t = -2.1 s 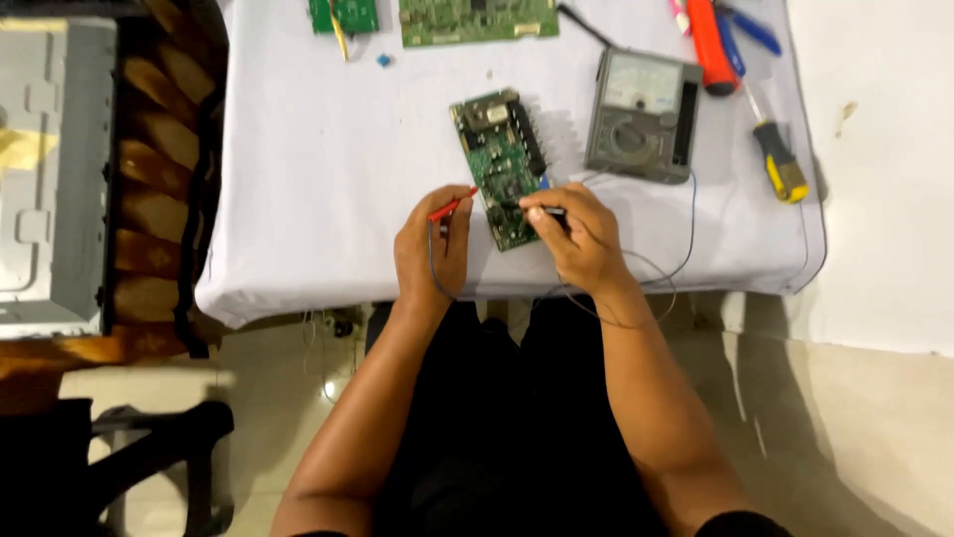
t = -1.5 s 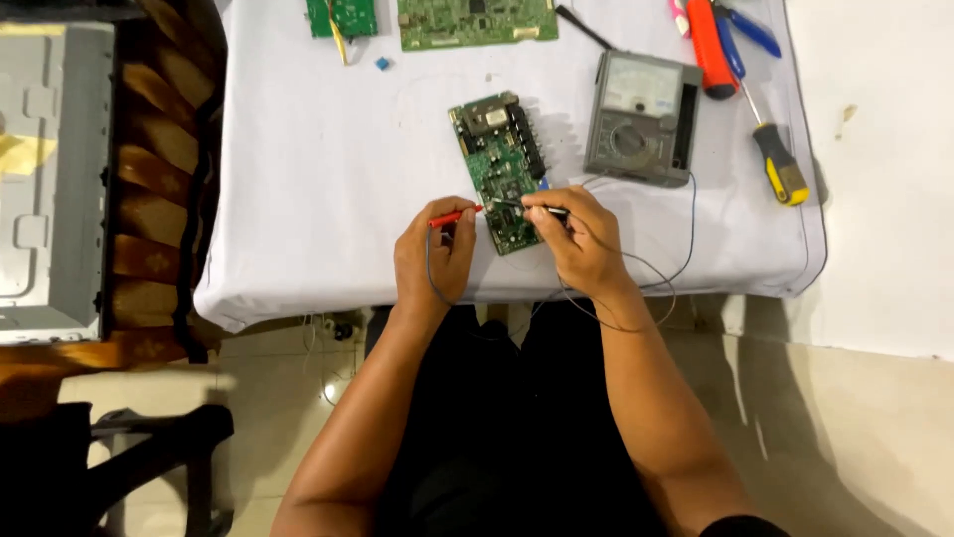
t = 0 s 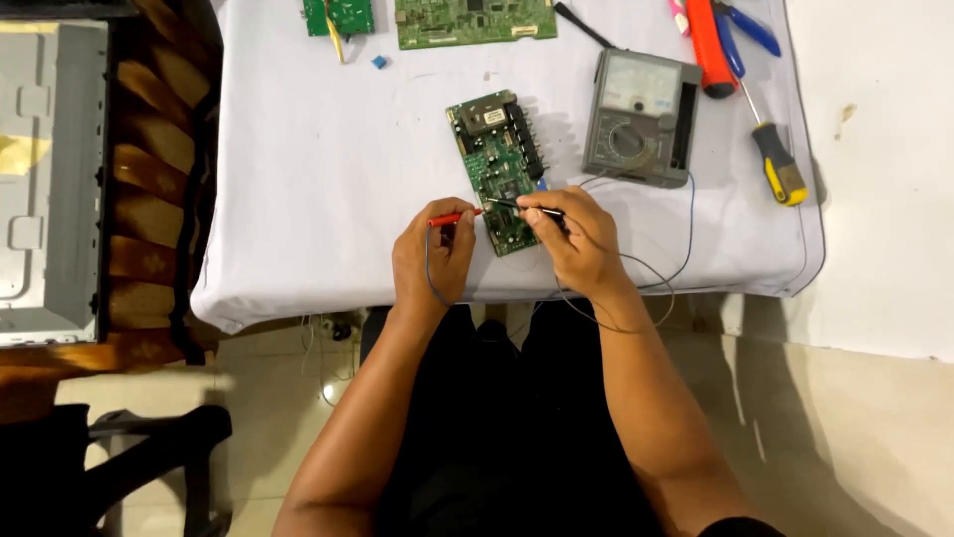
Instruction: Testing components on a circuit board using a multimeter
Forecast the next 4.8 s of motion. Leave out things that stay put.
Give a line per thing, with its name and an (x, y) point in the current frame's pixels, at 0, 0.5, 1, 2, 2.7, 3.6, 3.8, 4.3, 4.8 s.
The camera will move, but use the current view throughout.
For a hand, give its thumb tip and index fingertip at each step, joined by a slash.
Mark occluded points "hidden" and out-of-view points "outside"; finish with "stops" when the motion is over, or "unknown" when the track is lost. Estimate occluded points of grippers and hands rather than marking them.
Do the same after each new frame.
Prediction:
red multimeter probe: (453, 218) (454, 217) (449, 215) (445, 210) (448, 213) (463, 197) (449, 205) (455, 233) (433, 229)
left hand: (470, 213)/(471, 211) (470, 212)/(470, 211) (465, 212)/(464, 207) (465, 204)/(463, 199) (467, 208)/(463, 200) (478, 210)/(473, 189) (464, 215)/(460, 201) (473, 237)/(466, 228) (454, 227)/(447, 215)

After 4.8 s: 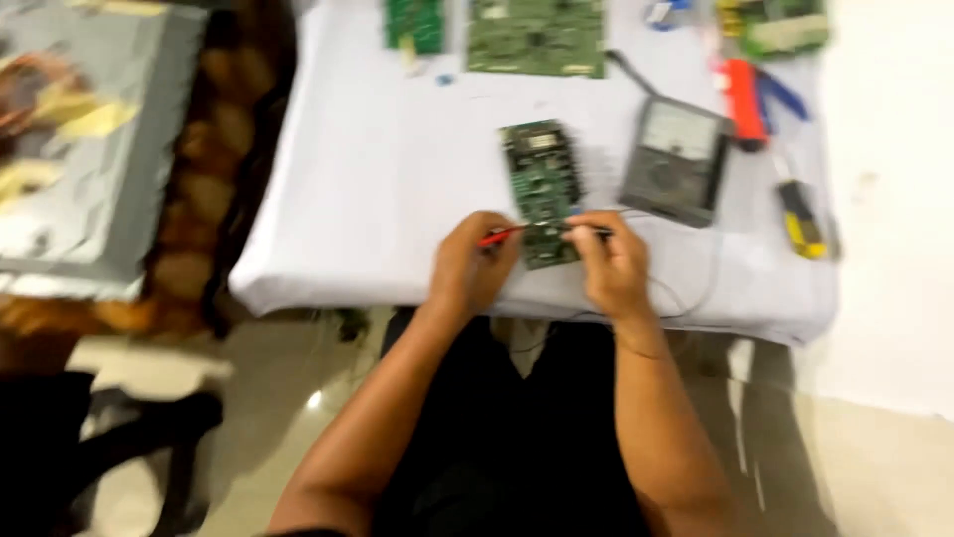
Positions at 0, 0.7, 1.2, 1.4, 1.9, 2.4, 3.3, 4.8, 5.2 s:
red multimeter probe: (498, 237) (541, 254) (532, 248) stops
black multimeter probe: (587, 230) (625, 251) (619, 251) (613, 251) stops
left hand: (517, 240)/(514, 227) (562, 252)/(560, 243) (552, 245)/(549, 241) stops
right hand: (581, 226)/(573, 222) (623, 246)/(612, 244) (618, 248)/(606, 244) (612, 250)/(602, 245) (612, 247)/(602, 244) (617, 247)/(604, 245) (611, 248)/(600, 246) stops

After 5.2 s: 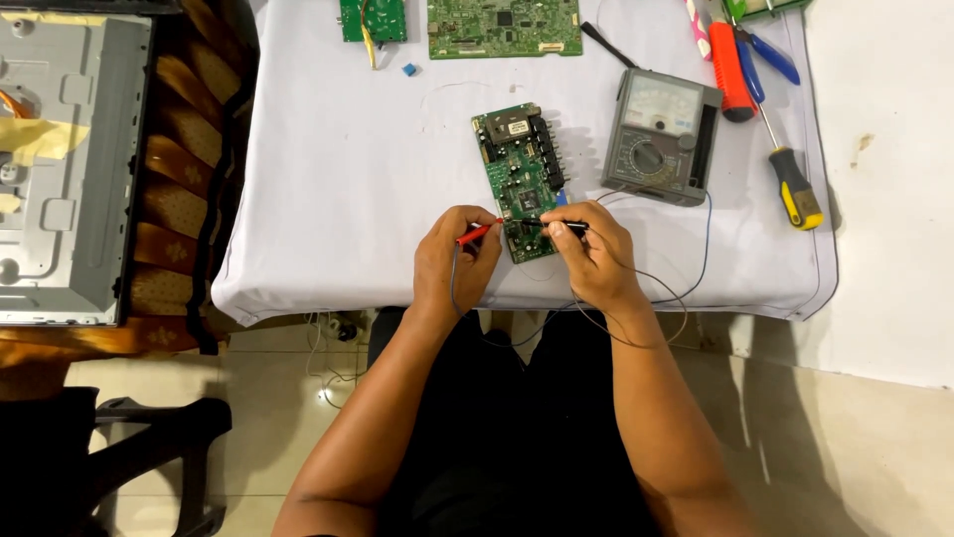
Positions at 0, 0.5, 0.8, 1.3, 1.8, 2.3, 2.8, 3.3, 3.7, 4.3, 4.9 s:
red multimeter probe: (475, 233) (475, 233) (475, 233) (474, 233) (476, 234) (475, 235) (475, 233) (475, 234) (476, 233) (472, 232) (684, 333)
black multimeter probe: (556, 224) (558, 224) (557, 223) (558, 224) (557, 225) (557, 225) (563, 226) (560, 226) (571, 223) (564, 224) (784, 349)
left hand: (496, 228)/(491, 224) (494, 227)/(492, 224) (496, 227)/(491, 224) (495, 226)/(490, 223) (493, 228)/(490, 224) (495, 226)/(491, 225) (496, 228)/(491, 225) (496, 227)/(491, 224) (496, 227)/(490, 225) (494, 229)/(488, 221) (705, 336)/(730, 324)
right hand: (553, 220)/(545, 218) (556, 221)/(547, 220) (555, 221)/(546, 220) (558, 223)/(548, 221) (556, 222)/(547, 221) (554, 223)/(545, 220) (560, 223)/(549, 222) (557, 223)/(548, 220) (569, 220)/(557, 219) (560, 224)/(548, 223) (776, 347)/(758, 344)

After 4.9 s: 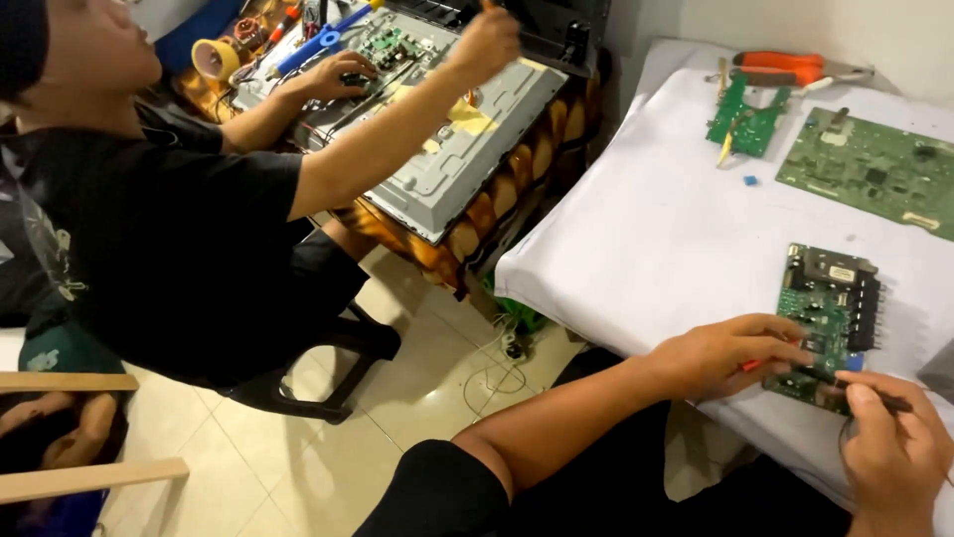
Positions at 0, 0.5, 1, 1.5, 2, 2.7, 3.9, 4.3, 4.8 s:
red multimeter probe: (757, 364) (679, 333) (580, 286) (569, 251) (572, 266) (573, 275) (578, 289) (546, 255) (554, 233)
black multimeter probe: (872, 392) (763, 337) (678, 259) (671, 254) (661, 258) (658, 255) (662, 251) (665, 250) (658, 256)
left hand: (781, 369)/(811, 359) (697, 330)/(724, 322) (599, 278)/(612, 269) (588, 249)/(589, 237) (588, 258)/(605, 254) (596, 268)/(605, 262) (607, 296)/(607, 285) (571, 249)/(576, 242) (568, 228)/(572, 220)
right hand: (862, 389)/(841, 383) (756, 332)/(743, 335) (673, 256)/(658, 257) (663, 253)/(650, 253) (648, 253)/(638, 253) (653, 252)/(638, 249) (658, 246)/(643, 243) (662, 244)/(648, 241) (642, 255)/(638, 248)

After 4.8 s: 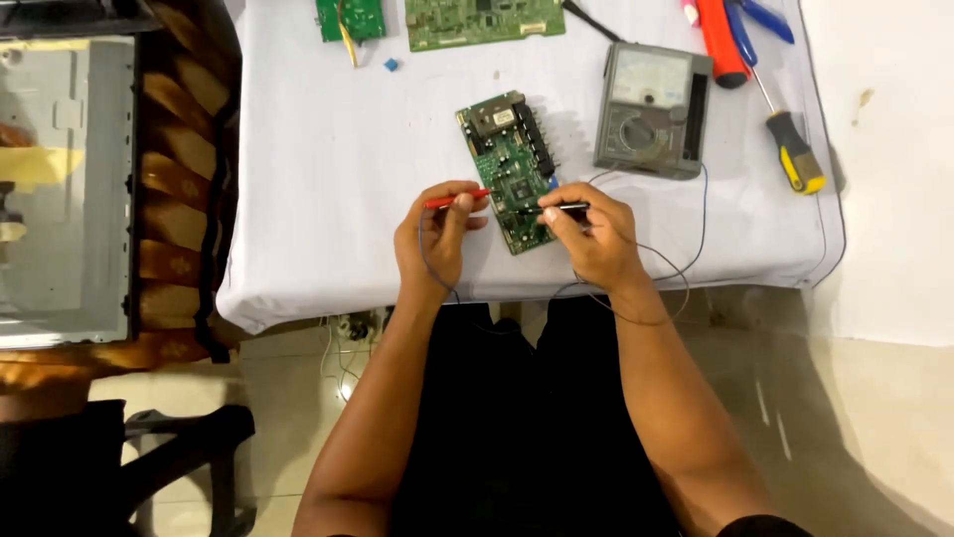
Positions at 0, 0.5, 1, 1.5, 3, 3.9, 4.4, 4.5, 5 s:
left hand: (467, 192)/(472, 184) (475, 206)/(473, 199) (476, 207)/(475, 201) (475, 206)/(474, 202) (476, 206)/(476, 201) stops

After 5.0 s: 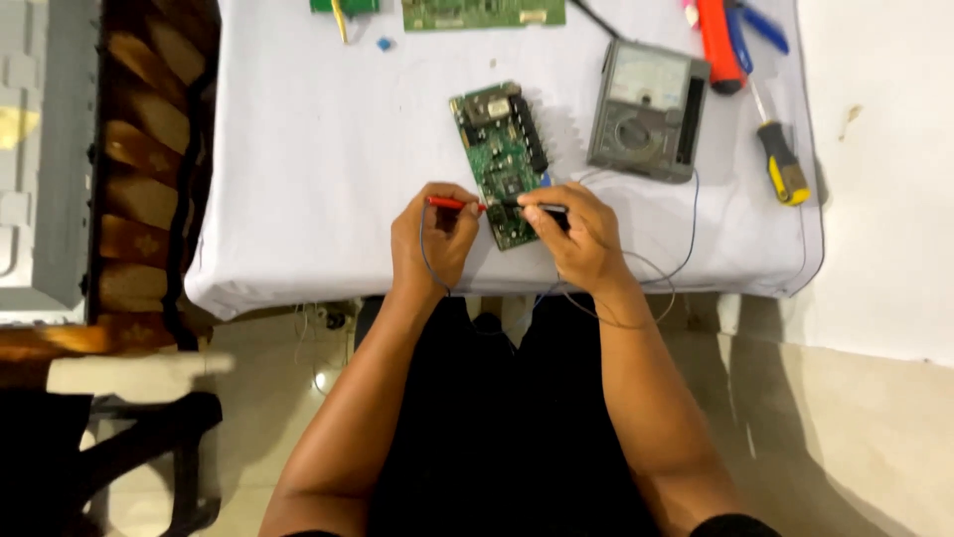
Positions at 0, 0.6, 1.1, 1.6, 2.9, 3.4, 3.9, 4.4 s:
red multimeter probe: (453, 203) (450, 204) (449, 202) (449, 201) (449, 200) (449, 199) (447, 199) (438, 190)
left hand: (473, 207)/(470, 201) (468, 208)/(466, 204) (469, 202)/(466, 197) (466, 204)/(466, 198) (469, 198)/(465, 191) (466, 199)/(462, 191) (466, 198)/(464, 192) (450, 186)/(451, 178)

